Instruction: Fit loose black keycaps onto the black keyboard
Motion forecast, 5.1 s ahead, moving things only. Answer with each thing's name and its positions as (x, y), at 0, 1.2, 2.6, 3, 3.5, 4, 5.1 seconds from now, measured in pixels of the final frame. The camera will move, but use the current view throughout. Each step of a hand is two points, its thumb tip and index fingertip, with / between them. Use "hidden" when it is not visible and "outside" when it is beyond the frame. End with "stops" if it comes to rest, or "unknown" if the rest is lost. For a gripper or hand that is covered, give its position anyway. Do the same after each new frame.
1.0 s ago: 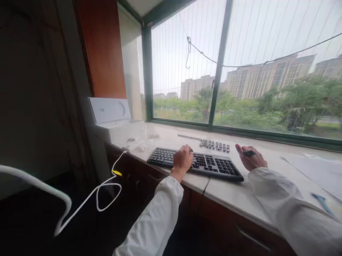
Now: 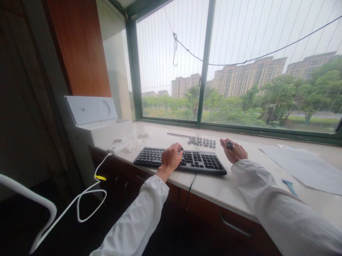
dark grey prying tool: (229, 145) (220, 151) (219, 150) (219, 150) (222, 149) (221, 142) (193, 139)
black keycap: (181, 149) (188, 135) (189, 138) hidden hidden hidden hidden
left hand: (182, 151)/(181, 149) (187, 137)/(186, 136) (190, 140)/(191, 137) (187, 137)/(187, 134) (182, 141)/(182, 143) (178, 151)/(178, 155) (173, 155)/(179, 153)
right hand: (221, 140)/(221, 146) (214, 144)/(218, 151) (214, 144)/(218, 152) (214, 145)/(218, 152) (215, 144)/(219, 151) (211, 141)/(211, 142) (186, 134)/(187, 142)

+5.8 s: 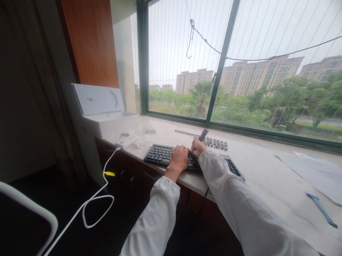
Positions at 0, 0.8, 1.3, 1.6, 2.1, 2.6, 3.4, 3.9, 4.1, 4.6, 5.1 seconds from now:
dark grey prying tool: (201, 137) (200, 137) (202, 138) (207, 139) (195, 137) (193, 139) (191, 140) (191, 139) (191, 140) (190, 141) (205, 143)
black keycap: hidden hidden hidden (190, 153) (186, 148) stops
left hand: (186, 156)/(189, 153) (190, 152)/(190, 152) (191, 153)/(190, 152) (191, 152)/(190, 152) (187, 147)/(187, 145) (187, 148)/(188, 145) (186, 148)/(187, 145) stops
right hand: (195, 133)/(197, 140) (190, 138)/(197, 143) (191, 138)/(198, 144) (195, 135)/(200, 143) (192, 140)/(193, 145) (186, 144)/(192, 149) (186, 146)/(189, 148) (186, 145)/(190, 149) (185, 145)/(191, 150) (185, 146)/(191, 150) (206, 145)/(206, 148)

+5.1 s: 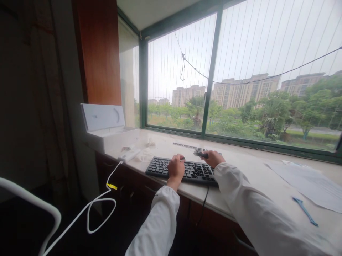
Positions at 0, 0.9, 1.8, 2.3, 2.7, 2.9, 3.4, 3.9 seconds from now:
dark grey prying tool: (201, 154) (231, 163) (227, 165) stops
left hand: (183, 160)/(183, 158) (187, 157)/(186, 155) (191, 150)/(191, 150) (193, 148)/(192, 147) stops
right hand: (202, 157)/(202, 159) (231, 165)/(230, 168) (229, 163)/(229, 167) stops

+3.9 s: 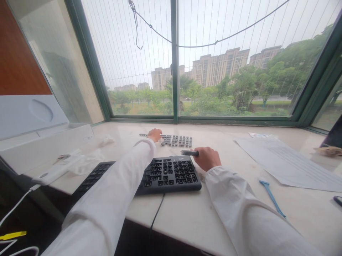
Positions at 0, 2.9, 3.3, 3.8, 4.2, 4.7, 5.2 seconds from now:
dark grey prying tool: (190, 153) (156, 145) (152, 143) (151, 143) (155, 143) (153, 144) (143, 144)
left hand: (161, 137)/(162, 135) (130, 171)/(140, 166) (132, 170)/(140, 166) (132, 169)/(140, 166) (134, 166)/(140, 166) (134, 166)/(141, 164) (140, 165)/(141, 162)
right hand: (193, 150)/(196, 157) (145, 139)/(148, 148) (144, 142)/(145, 148) (143, 144)/(146, 150) (147, 144)/(148, 150) (145, 143)/(146, 150) (134, 146)/(141, 153)

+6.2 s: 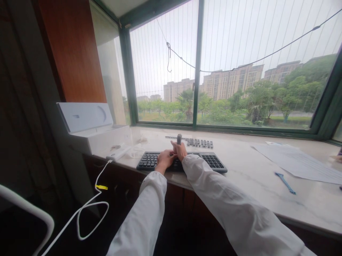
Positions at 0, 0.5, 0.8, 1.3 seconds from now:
dark grey prying tool: (179, 141) (187, 133) (175, 144) hidden
left hand: (177, 155)/(176, 155) (175, 153)/(174, 153) (171, 151)/(171, 151) (172, 152)/(172, 149)
right hand: (171, 142)/(176, 149) (178, 134)/(181, 141) (172, 148)/(176, 151) unknown

